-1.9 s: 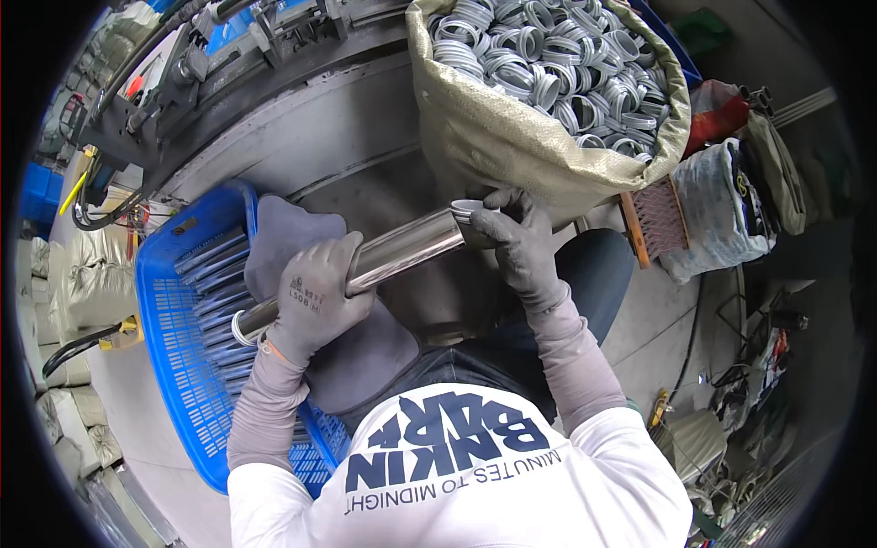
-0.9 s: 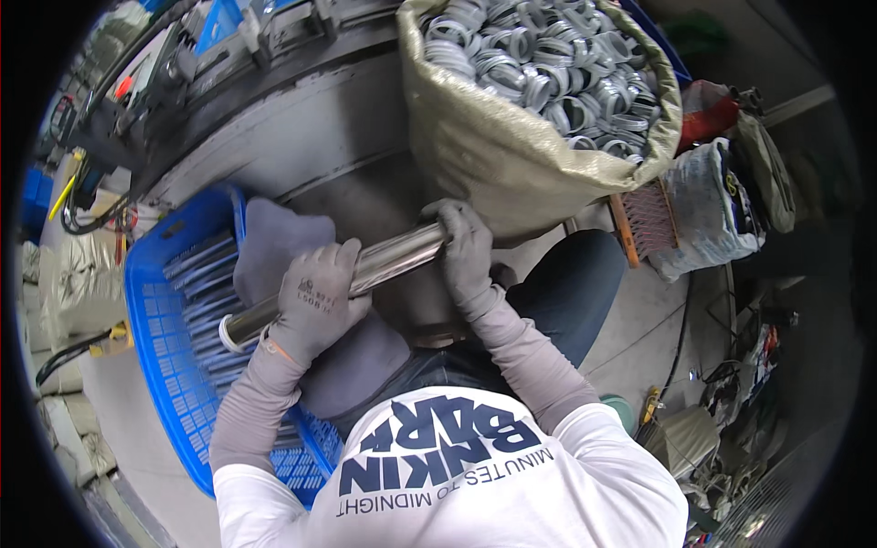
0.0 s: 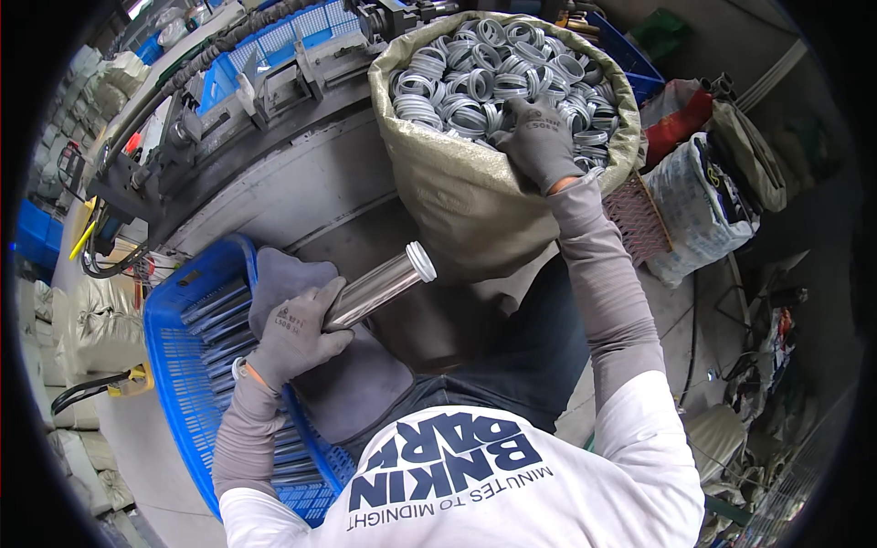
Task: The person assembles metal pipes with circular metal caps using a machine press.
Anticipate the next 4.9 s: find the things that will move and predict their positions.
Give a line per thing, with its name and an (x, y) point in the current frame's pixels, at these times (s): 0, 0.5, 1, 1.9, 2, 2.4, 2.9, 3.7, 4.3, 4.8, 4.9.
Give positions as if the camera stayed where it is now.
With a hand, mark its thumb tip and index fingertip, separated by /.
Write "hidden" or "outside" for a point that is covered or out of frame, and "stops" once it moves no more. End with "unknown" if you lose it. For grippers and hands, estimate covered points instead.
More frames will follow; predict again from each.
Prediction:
shiny steel pipe: (337, 311) (248, 82) (275, 62) stops
shiny steel pipe: hidden hidden hidden (264, 398) (270, 386) (229, 329) (327, 323) (322, 325) (312, 272) (331, 280) (329, 297)
gray circular metal cap: (421, 262) (351, 35) (357, 27) hidden hidden hidden hidden hidden (356, 31) stops
gray circular metal cap: (511, 121) (539, 191) (439, 294) (459, 264) (451, 264) (430, 263) (423, 281) (418, 283) (445, 270) (237, 351) (243, 367)
left hand: (340, 340)/(336, 289) (274, 95)/(269, 63) (287, 71)/(288, 44) (279, 391)/(273, 375) (280, 381)/(278, 373) (244, 343)/(225, 317) (379, 317)/(372, 291) (387, 318)/(379, 288) (288, 282)/(289, 248) (345, 294)/(331, 256) (348, 306)/(336, 270)
right hand: (497, 140)/(511, 109) (539, 196)/(528, 163) (448, 310)/(422, 281) (466, 261)/(450, 243) (459, 262)/(441, 243) (440, 237)/(405, 246) (423, 255)/(401, 261) (420, 259)/(403, 265) (443, 247)/(428, 246) (544, 68)/(560, 55) (530, 53)/(545, 46)

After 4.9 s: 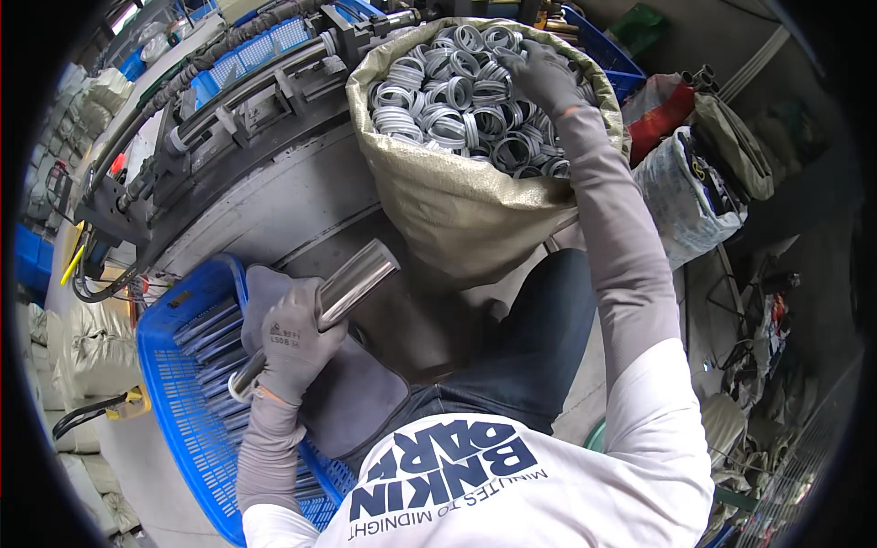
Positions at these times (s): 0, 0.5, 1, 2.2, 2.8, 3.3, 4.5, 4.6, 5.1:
shiny steel pipe: (318, 314) (311, 316) (317, 309) (325, 315) (319, 322) (313, 312) (234, 98) (252, 99) (252, 99)
gray circular metal cap: (238, 388) (234, 393) (241, 383) (242, 380) (235, 380) (232, 384) (171, 144) (181, 140) (181, 140)
gray circular metal cap: hidden (487, 112) (472, 203) (420, 262) (409, 269) (394, 250) hidden hidden hidden
gray circular metal cap: hidden hidden hidden hidden hidden hidden (428, 262) (430, 255) (461, 249)
left hand: (337, 322)/(323, 287) (340, 317)/(323, 292) (342, 320)/(323, 289) (363, 327)/(349, 288) (364, 327)/(349, 287) (321, 337)/(311, 295) (271, 93)/(265, 68) (270, 152)/(264, 121) (257, 407)/(243, 395)
right hand: (506, 57)/(522, 49) (496, 120)/(506, 114) (481, 237)/(474, 152) (417, 247)/(407, 244) (411, 248)/(399, 253) (517, 153)/(540, 125) (439, 248)/(413, 244) (448, 230)/(412, 238) (477, 233)/(451, 235)

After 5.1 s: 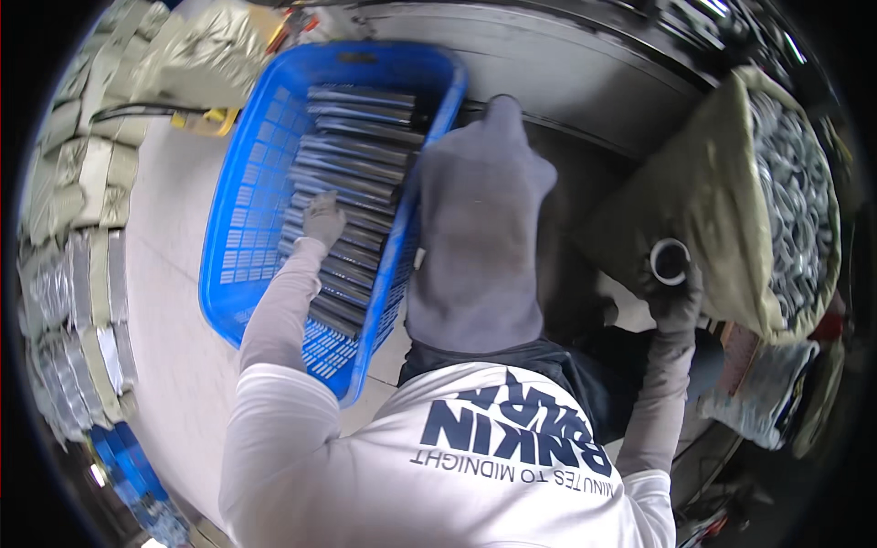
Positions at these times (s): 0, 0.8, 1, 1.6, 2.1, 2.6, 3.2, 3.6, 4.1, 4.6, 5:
shiny steel pipe: (333, 219) (368, 144) (488, 206) (585, 258) (592, 257) (772, 217) (636, 259) (638, 266) (631, 265) (619, 260) (611, 255)
gray circular metal cap: (670, 262) (648, 252) (652, 258) (674, 287) (649, 275) (706, 281) (552, 279) (579, 269) (569, 257) (537, 239) (532, 262)
gray circular metal cap: hidden hidden hidden hidden hidden hidden (773, 254) (663, 268) (658, 269) (652, 267) (650, 254)
left hand: (338, 213)/(333, 191) (361, 172)/(354, 144) (467, 206)/(492, 154) (565, 264)/(583, 229) (584, 277)/(619, 244) (589, 93)/(587, 33) (563, 249)/(582, 206) (565, 256)/(588, 216) (566, 261)/(587, 224) (561, 262)/(585, 222) (538, 255)/(568, 206)
right hand: (693, 265)/(672, 243) (663, 237)/(629, 218) (658, 233)/(622, 221) (641, 247)/(617, 231) (623, 228)/(604, 225) (687, 256)/(693, 239) (781, 250)/(787, 252) (672, 263)/(670, 235) (651, 257)/(654, 238) (666, 249)/(647, 237) (662, 250)/(672, 237)

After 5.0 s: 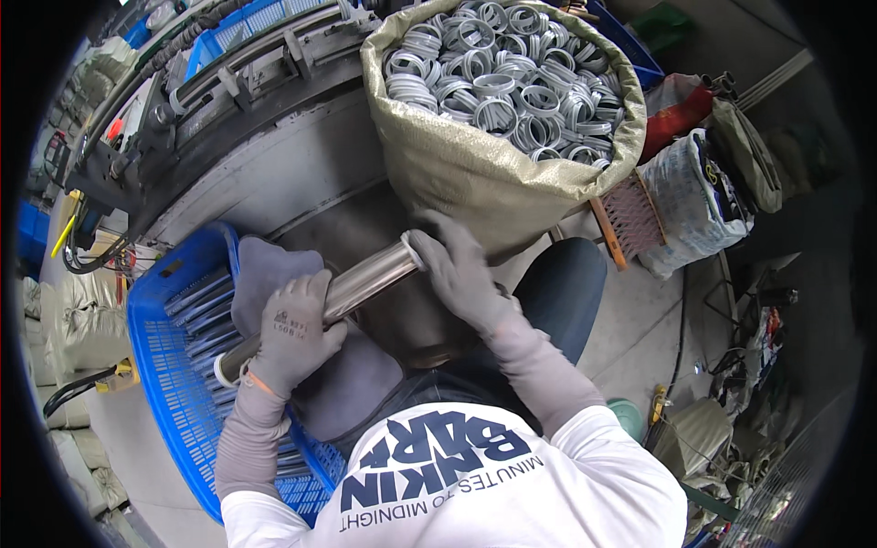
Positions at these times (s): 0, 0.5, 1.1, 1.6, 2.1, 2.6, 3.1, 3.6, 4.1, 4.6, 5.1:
shiny steel pipe: (323, 304) (271, 261) (244, 31) (221, 61) (196, 100) stops
shiny steel pipe: hidden hidden hidden hidden (236, 362) (240, 352) (305, 313) (317, 313) (308, 304) (209, 232) (315, 289)
gray circular metal cap: (225, 370) (174, 322) (155, 105) hidden hidden hidden (173, 104) stops
gray circular metal cap: (412, 251) (393, 207) outside hidden hidden hidden hidden hidden hidden (343, 4) (343, 4)
gray circular metal cap: hidden (562, 108) (417, 286) (426, 271) (407, 278) (393, 261) (406, 262) (412, 264) (412, 267) (351, 256) (223, 359)
left hand: (339, 325)/(327, 276) (307, 275)/(299, 219) (266, 41)/(265, 12) (224, 158)/(224, 127) (244, 356)/(236, 341) (247, 361)/(238, 355) (335, 322)/(325, 272) (359, 312)/(350, 266) (372, 306)/(366, 259) (226, 222)/(204, 177) (332, 292)/(320, 260)
right hand: (416, 240)/(425, 219) (556, 106)/(559, 96) (422, 288)/(404, 267) (433, 275)/(417, 261) (433, 258)/(425, 265) (403, 242)/(387, 240) (409, 238)/(390, 247) (414, 237)/(390, 244) (408, 239)/(396, 249) (452, 220)/(452, 198) (495, 82)/(509, 78)

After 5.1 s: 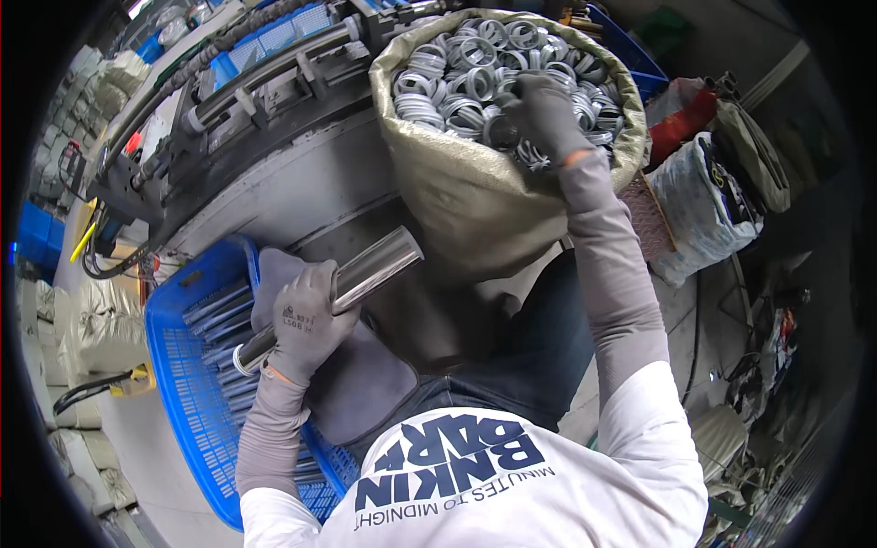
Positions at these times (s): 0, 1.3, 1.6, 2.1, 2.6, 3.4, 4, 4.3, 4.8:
shiny steel pipe: (333, 297) (343, 307) (340, 306) (341, 310) (259, 112) (272, 70) stops
shiny steel pipe: hidden hidden hidden hidden hidden hidden (252, 348) (252, 355) (276, 338)
gray circular metal cap: (243, 360) (241, 350) (237, 351) (239, 358) (168, 193) (195, 122) stops
gray circular metal cap: (510, 93) (433, 263) (432, 265) (440, 267) (358, 59) (355, 30) stops
gray circular metal cap: hidden hidden hidden (505, 118) (439, 257) (440, 277) (450, 274) (429, 276) (420, 270)
left hand: (348, 300)/(338, 270) (370, 313)/(360, 275) (358, 326)/(354, 274) (345, 333)/(342, 289) (261, 129)/(258, 91) (278, 138)/(279, 106) (264, 345)/(257, 329) (265, 349)/(257, 340) (321, 324)/(310, 291)
right hand: (498, 100)/(512, 95) (429, 243)/(413, 248) (430, 238)/(416, 244) (484, 127)/(510, 114) (447, 267)/(452, 268) (435, 276)/(425, 268) (448, 264)/(440, 269) (430, 260)/(416, 264) (424, 242)/(395, 258)

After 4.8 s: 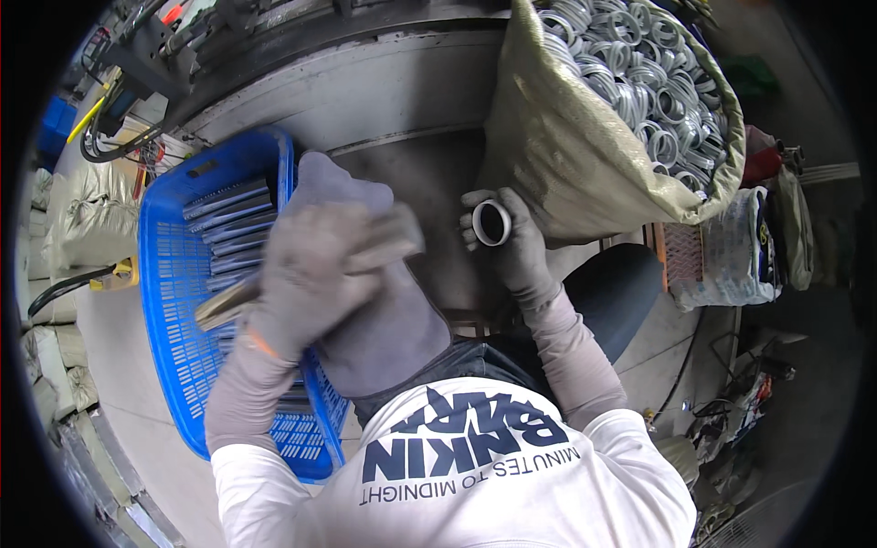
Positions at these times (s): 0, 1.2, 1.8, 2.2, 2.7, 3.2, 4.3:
shiny steel pipe: (308, 269) (373, 196) (344, 47) (400, 241) (407, 247) (412, 253) (393, 254)
gray circular metal cap: (491, 222) (506, 226) (388, 258) (262, 297) (267, 290) (264, 290) (259, 299)
gray circular metal cap: hidden hidden hidden (640, 136) (527, 197) (530, 231) (499, 225)
left hand: (369, 261)/(368, 218) (442, 279)/(435, 236) (366, 135)/(336, 69) (422, 252)/(419, 210) (429, 257)/(428, 217) (431, 263)/(432, 221) (393, 279)/(406, 225)
right hand: (504, 193)/(465, 200) (508, 205)/(491, 205) (673, 139)/(697, 121) (652, 137)/(661, 116) (549, 199)/(545, 193) (535, 211)/(502, 208) (502, 198)/(488, 202)

